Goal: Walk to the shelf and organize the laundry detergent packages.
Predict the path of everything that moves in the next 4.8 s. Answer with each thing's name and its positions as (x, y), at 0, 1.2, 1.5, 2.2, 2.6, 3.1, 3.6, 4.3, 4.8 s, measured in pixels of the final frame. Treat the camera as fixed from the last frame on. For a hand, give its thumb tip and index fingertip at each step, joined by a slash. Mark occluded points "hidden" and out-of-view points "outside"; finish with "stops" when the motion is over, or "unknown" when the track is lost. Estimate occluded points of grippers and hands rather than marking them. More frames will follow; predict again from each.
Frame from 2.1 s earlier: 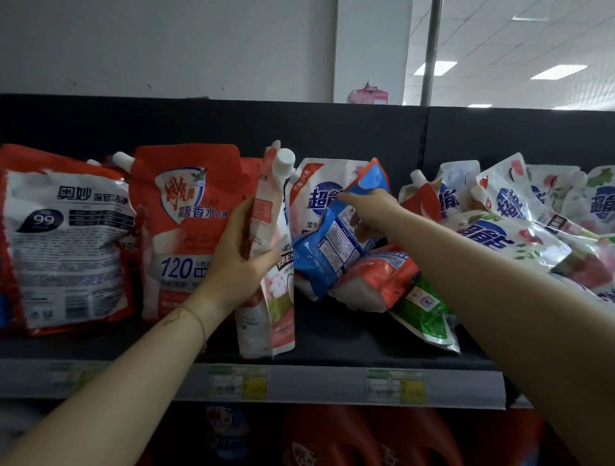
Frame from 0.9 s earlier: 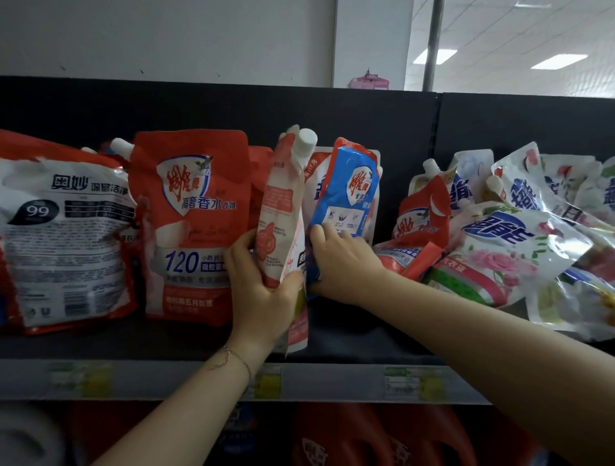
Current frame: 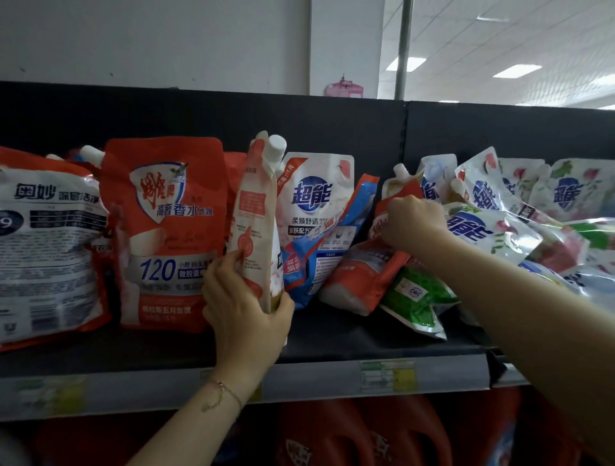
white and pink detergent pouch with red stripe: (257, 226) (253, 250) stops
blue detergent pouch with red edge: (327, 245) (298, 204) (302, 205) (311, 227) stops
red detergent pouch: (375, 258) (350, 246) (350, 250) (364, 235) stops
rose-print detergent pouch with green base: (466, 245) (466, 245) (466, 245) (466, 245) (459, 256) (460, 251) (459, 241) (487, 238) (539, 228)
white detergent pouch with blue text bands and gold print: (567, 283) (567, 283) (567, 283) (567, 283) (567, 283) (567, 283) (567, 283) (567, 283) (528, 291)
left hand: (284, 296)/(239, 254) (287, 212)/(286, 211) (313, 229)/(283, 227) (401, 311)/(391, 290) (441, 315)/(430, 294) (466, 310)/(424, 269) (461, 318)/(404, 261) (488, 299)/(475, 281) (586, 315)/(548, 278)
right hand: (384, 220)/(394, 218) (329, 191)/(325, 177) (327, 206)/(343, 206) (395, 278)/(400, 274) (485, 263)/(488, 270) (519, 244)/(522, 252) (499, 167)/(503, 197) (447, 222)/(436, 210) (597, 264)/(607, 269)

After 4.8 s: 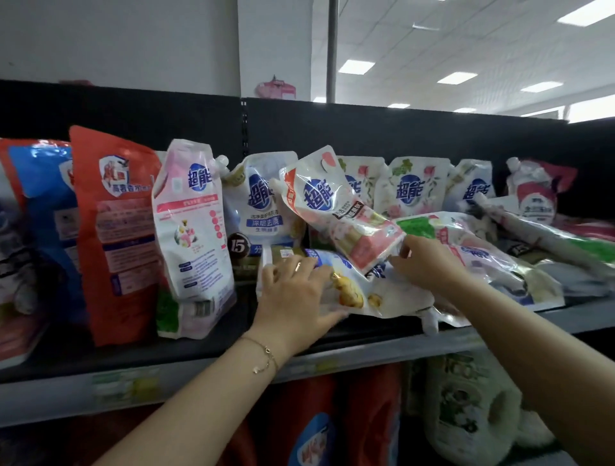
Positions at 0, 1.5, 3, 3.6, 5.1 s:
white detergent pouch with blue text bands and gold print: (346, 285) (314, 214) (257, 216) (260, 223) (266, 231)
left hand: (349, 307)/(331, 272) (285, 170)/(289, 186) (227, 195)/(229, 193) (283, 258)/(237, 237) (268, 275)/(246, 247)
right hand: (394, 256)/(404, 260) (342, 232)/(390, 185) (284, 223)/(272, 178) (283, 241)/(287, 228) (283, 250)/(284, 247)

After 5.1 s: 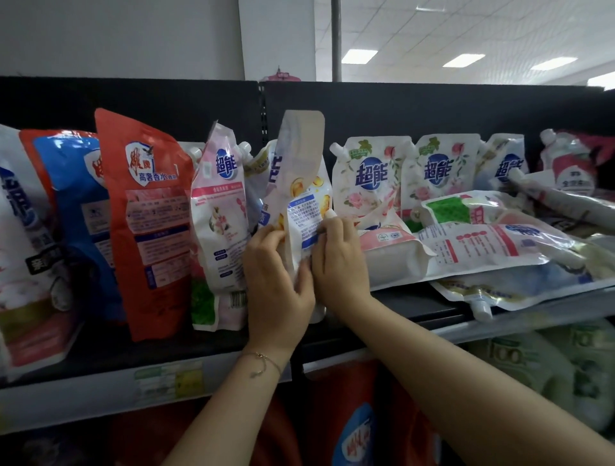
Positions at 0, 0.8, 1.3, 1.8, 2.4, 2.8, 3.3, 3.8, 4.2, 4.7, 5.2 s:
white and pink detergent pouch with red stripe: (392, 252) (392, 252) (402, 241) (407, 212) (393, 202) (401, 196) (423, 197) stops
rose-print detergent pouch with green base: (480, 247) (480, 247) (480, 247) (480, 247) (480, 247) (480, 247) (522, 238) (487, 246) (501, 243) (481, 213) (436, 205)
left hand: (306, 262)/(284, 231) (382, 252)/(373, 236) (386, 272)/(390, 227) (383, 261)/(377, 233) (398, 246)/(375, 218) (422, 255)/(415, 243) (472, 252)/(445, 252) (414, 257)/(388, 271) (468, 263)/(444, 244) (432, 227)/(433, 238) (401, 216)/(399, 234)
right hand: (319, 234)/(318, 233) (395, 220)/(392, 214) (374, 212)/(364, 198) (386, 138)/(383, 146) (371, 125)/(366, 133) (377, 141)/(373, 126) (450, 210)/(454, 210) (486, 230)/(494, 235) (486, 222)/(495, 222) (510, 155)/(496, 167) (418, 229)/(408, 184)

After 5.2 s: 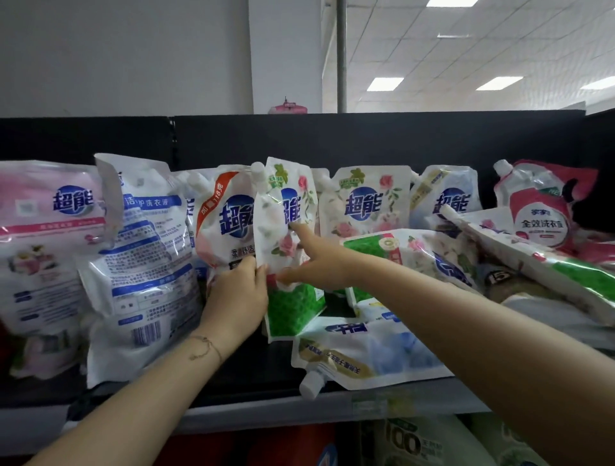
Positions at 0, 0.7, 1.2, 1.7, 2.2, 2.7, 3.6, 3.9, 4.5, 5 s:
blue and gold '15' detergent pouch: (380, 351) (380, 351) (416, 330) (394, 264) (362, 262) (348, 251) (347, 264) stops
rose-print detergent pouch with green base: (538, 261) (538, 261) (538, 261) (538, 261) (538, 261) (538, 261) (538, 261) (556, 249) (584, 232) outside
left hand: (264, 260)/(259, 280) (303, 314)/(276, 332) (312, 333)/(307, 342) (350, 214)/(356, 212) (350, 149)/(366, 163) (361, 188)/(360, 226) (521, 301)/(516, 303) (521, 256)/(505, 276) (584, 221)/(580, 245) outside
right hand: (276, 276)/(289, 222) (331, 297)/(336, 295) (346, 388)/(346, 328) (391, 286)/(396, 238) (374, 218)/(372, 205) (328, 296)/(355, 268) (536, 287)/(532, 283) (571, 297)/(563, 265) (613, 295)/(613, 241) outside

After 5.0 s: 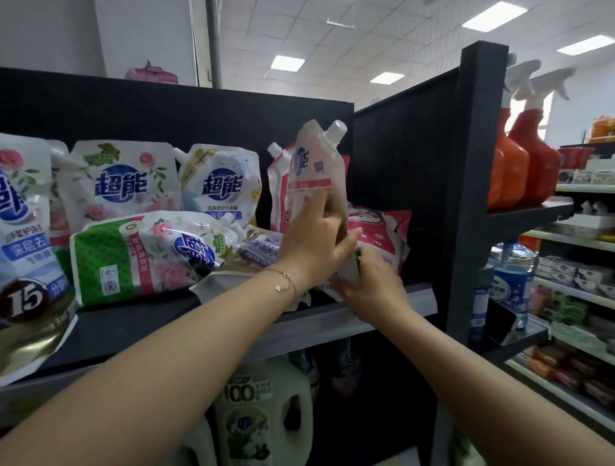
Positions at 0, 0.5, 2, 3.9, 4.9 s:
blue and gold '15' detergent pouch: (248, 269) (260, 276) (255, 202) (261, 227) (261, 227)
rose-print detergent pouch with green base: (152, 257) (152, 257) (152, 257) (160, 249) (145, 224)
left hand: (361, 224)/(337, 233) (259, 246)/(248, 249) (257, 230)/(256, 236) (163, 195)/(164, 198) (115, 213)/(38, 179)
right hand: (329, 280)/(347, 255) (321, 280)/(321, 271) (237, 284)/(278, 218) (217, 244)/(214, 244) (128, 216)/(139, 183)

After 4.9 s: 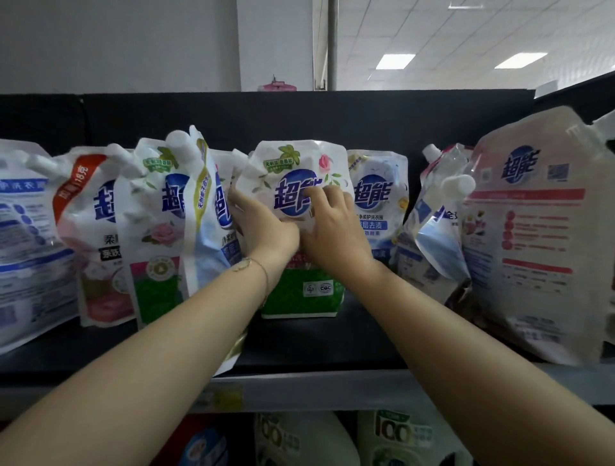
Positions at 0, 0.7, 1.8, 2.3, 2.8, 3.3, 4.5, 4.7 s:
magenta and white detergent pouch with handle: outside outside outside outside (606, 263) outside (589, 211) (609, 213)
left hand: (285, 219)/(231, 186) (310, 266)/(318, 244) outside (582, 260)/(552, 243) (551, 232)/(531, 235) (589, 201)/outside (610, 249)/(612, 235) outside
right hand: (297, 223)/(308, 191) (338, 270)/(339, 256) outside outside (602, 320)/(581, 258) (591, 318)/(598, 261) (604, 279)/(588, 273) outside

